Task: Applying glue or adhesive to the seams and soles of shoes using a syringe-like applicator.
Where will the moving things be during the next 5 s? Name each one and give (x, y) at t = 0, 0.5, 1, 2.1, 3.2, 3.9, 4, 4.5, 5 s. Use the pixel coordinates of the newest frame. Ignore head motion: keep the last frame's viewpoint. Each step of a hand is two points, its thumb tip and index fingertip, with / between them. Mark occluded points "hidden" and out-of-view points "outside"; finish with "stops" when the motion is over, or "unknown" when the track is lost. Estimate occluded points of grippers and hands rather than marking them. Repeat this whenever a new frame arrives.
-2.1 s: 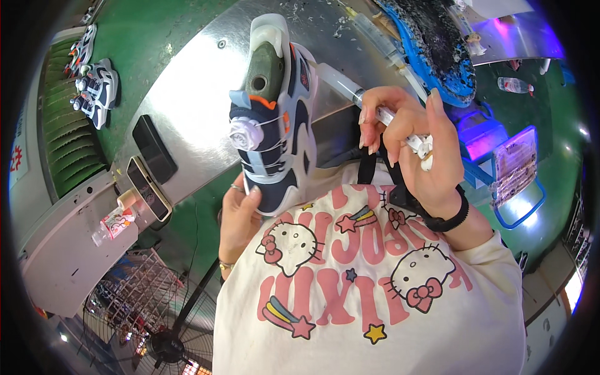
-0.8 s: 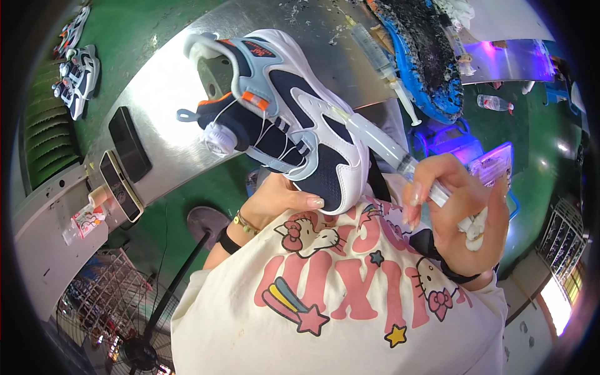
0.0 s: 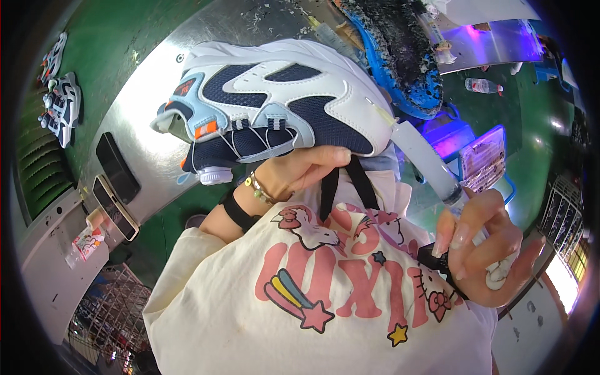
glue syringe with white plunger: (442, 183) (466, 157) (439, 135) (465, 93) (478, 70) (430, 80) (435, 94) (437, 59) (420, 64)
navy and white sneaker: (277, 108) (280, 75) (255, 28) (78, 67) (75, 85) stops
navy and white sneaker: hidden hidden hidden hidden hidden hidden hidden (212, 43) (217, 55)
left hand: (341, 156)/(357, 115) (348, 91)/(354, 46) (318, 14)/(343, 17) (82, 82)/(90, 81) outside (97, 142)/(98, 122) (101, 97)/(104, 68) outside outside
right hand: (545, 237)/(460, 282) (558, 234)/(477, 269) (525, 262)/(437, 241) (510, 187)/(445, 178) (498, 104)/(465, 125) (438, 121)/(420, 145) (466, 151)/(424, 163) unknown

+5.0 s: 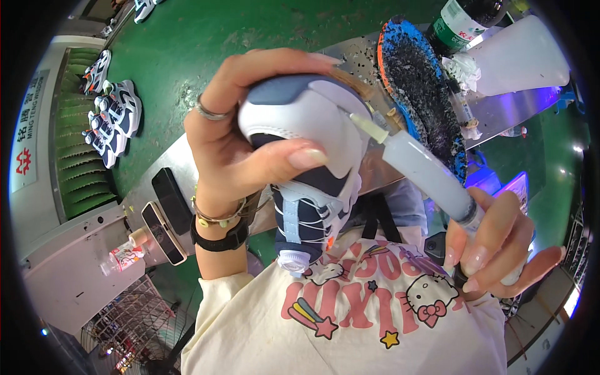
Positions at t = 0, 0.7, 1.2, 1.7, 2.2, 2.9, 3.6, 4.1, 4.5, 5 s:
glue syringe with white plunger: (448, 192) (388, 168) (374, 174) (378, 196) (391, 207) (390, 199) (375, 192) (376, 192) (385, 199) (397, 227)
navy and white sneaker: (305, 159) (284, 142) (278, 143) (277, 151) (276, 157) (285, 152) (269, 169) (302, 202) (314, 211) (311, 207)
left hand: (325, 187)/(303, 63) (209, 95)/(198, 54) (193, 67)/(188, 46) (188, 65)/(193, 45) (188, 60)/(194, 49) (206, 90)/(202, 89) (198, 206)/(207, 199) (287, 259)/(285, 228) (318, 267)/(328, 221) (335, 261)/(340, 219)
right hand: (563, 249)/(477, 292) (487, 184)/(431, 237) (463, 185)/(412, 232) (455, 208)/(415, 253) (462, 221)/(423, 255) (449, 222)/(414, 248) (431, 193)/(398, 237) (440, 189)/(400, 231) (462, 198)/(417, 247) (479, 232)/(432, 279)

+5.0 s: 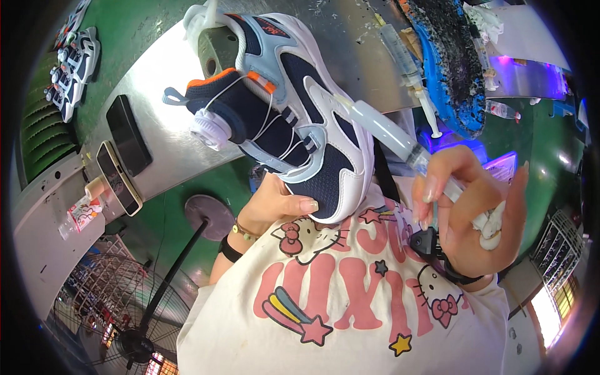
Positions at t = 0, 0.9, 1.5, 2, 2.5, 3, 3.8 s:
glue syringe with white plunger: (412, 155) (481, 201) (501, 176) (480, 164) (540, 157) (496, 94) (510, 107)
navy and white sneaker: (286, 117) (316, 89) (333, 51) (314, 4) outside (91, 34) (91, 34)
left hand: (315, 204)/(321, 151) (377, 159)/(388, 119) (410, 75)/(418, 42) (404, 8)/(420, 26) outside outside unknown
right hand: (524, 176)/(457, 237) (563, 260)/(496, 295) (563, 276)/(490, 287) (521, 298)/(460, 253) (543, 285)/(494, 246) (531, 168)/(482, 169) (544, 167)/(501, 170)

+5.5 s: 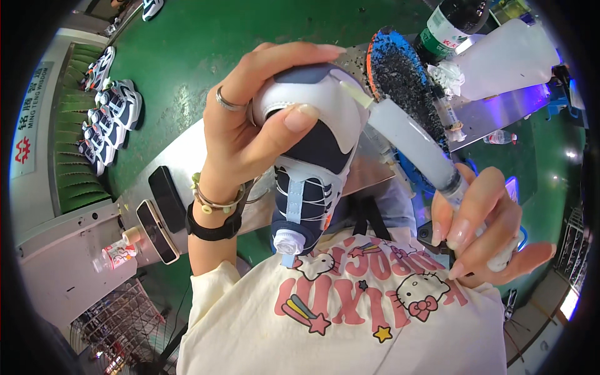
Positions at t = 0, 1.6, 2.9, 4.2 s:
glue syringe with white plunger: (436, 169) (364, 176) (379, 191) (380, 171)
navy and white sneaker: (309, 150) (269, 134) (279, 136) (285, 173)
left hand: (315, 111)/(314, 53) (195, 47)/(225, 29) (210, 61)/(230, 66) (249, 224)/(271, 211)
right hand: (553, 252)/(460, 281) (433, 184)/(401, 227) (439, 206)/(408, 238) (433, 168)/(400, 210)

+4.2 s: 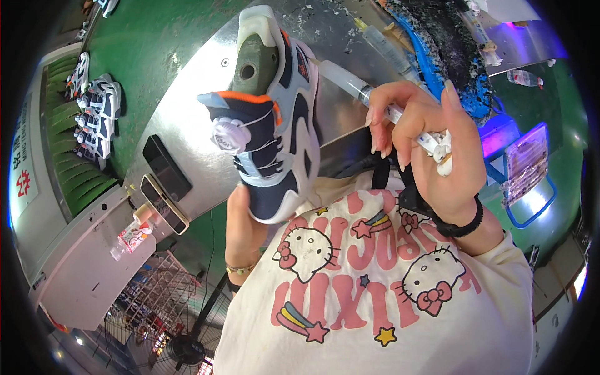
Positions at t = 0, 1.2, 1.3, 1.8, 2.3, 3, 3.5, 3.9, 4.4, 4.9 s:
glue syringe with white plunger: (373, 98) (432, 154) (446, 161) (497, 168) (524, 152) (488, 128) (508, 106) (493, 79) (486, 72) (497, 79)
navy and white sneaker: (272, 117) (304, 116) (305, 114) (329, 90) (348, 66) (310, 8) (244, 6) (116, 58) (111, 76) (111, 76)
left hand: (233, 184)/(261, 164) (336, 191)/(346, 144) (351, 184)/(359, 137) (390, 136)/(398, 135) (417, 87)/(420, 42) outside/(408, 11) outside (131, 75)/(136, 79) outside unknown
right hand: (455, 92)/(410, 156) (543, 174)/(484, 247) (552, 184)/(490, 258) (579, 216)/(524, 273) unknown

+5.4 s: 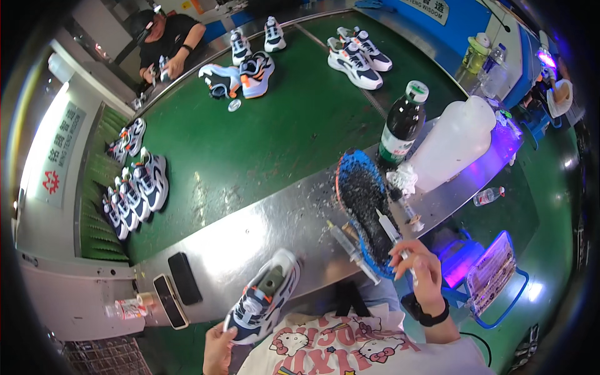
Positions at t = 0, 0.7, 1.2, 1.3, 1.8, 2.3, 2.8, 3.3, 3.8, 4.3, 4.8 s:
glue syringe with white plunger: (396, 238) (379, 284) (369, 273) (375, 273) (340, 260) (327, 256) (327, 268) (337, 281) (350, 289) (351, 285) (343, 277)
navy and white sneaker: (263, 298) (254, 296) (244, 275) (245, 272) (267, 254) (269, 252) (265, 252) (267, 259) (267, 259) (275, 254) (274, 252)
left hand: (234, 329)/(238, 320) (292, 269)/(280, 232) (291, 290)/(280, 227) (285, 286)/(275, 222) (228, 223)/(223, 185) (210, 198)/(221, 173) (215, 191)/(228, 173) (211, 186)/(228, 172) (208, 179)/(229, 171) (227, 182)/(240, 182) (218, 232)/(229, 231)
right hand: (418, 261)/(398, 276) (476, 302)/(398, 348) (446, 283)/(406, 326) (442, 289)/(399, 328) (395, 258)/(378, 297) (383, 253)/(355, 293) (370, 264)/(361, 298) (381, 276)/(371, 311) (390, 285)/(379, 318) (396, 289)/(374, 317) (384, 280)/(364, 311)

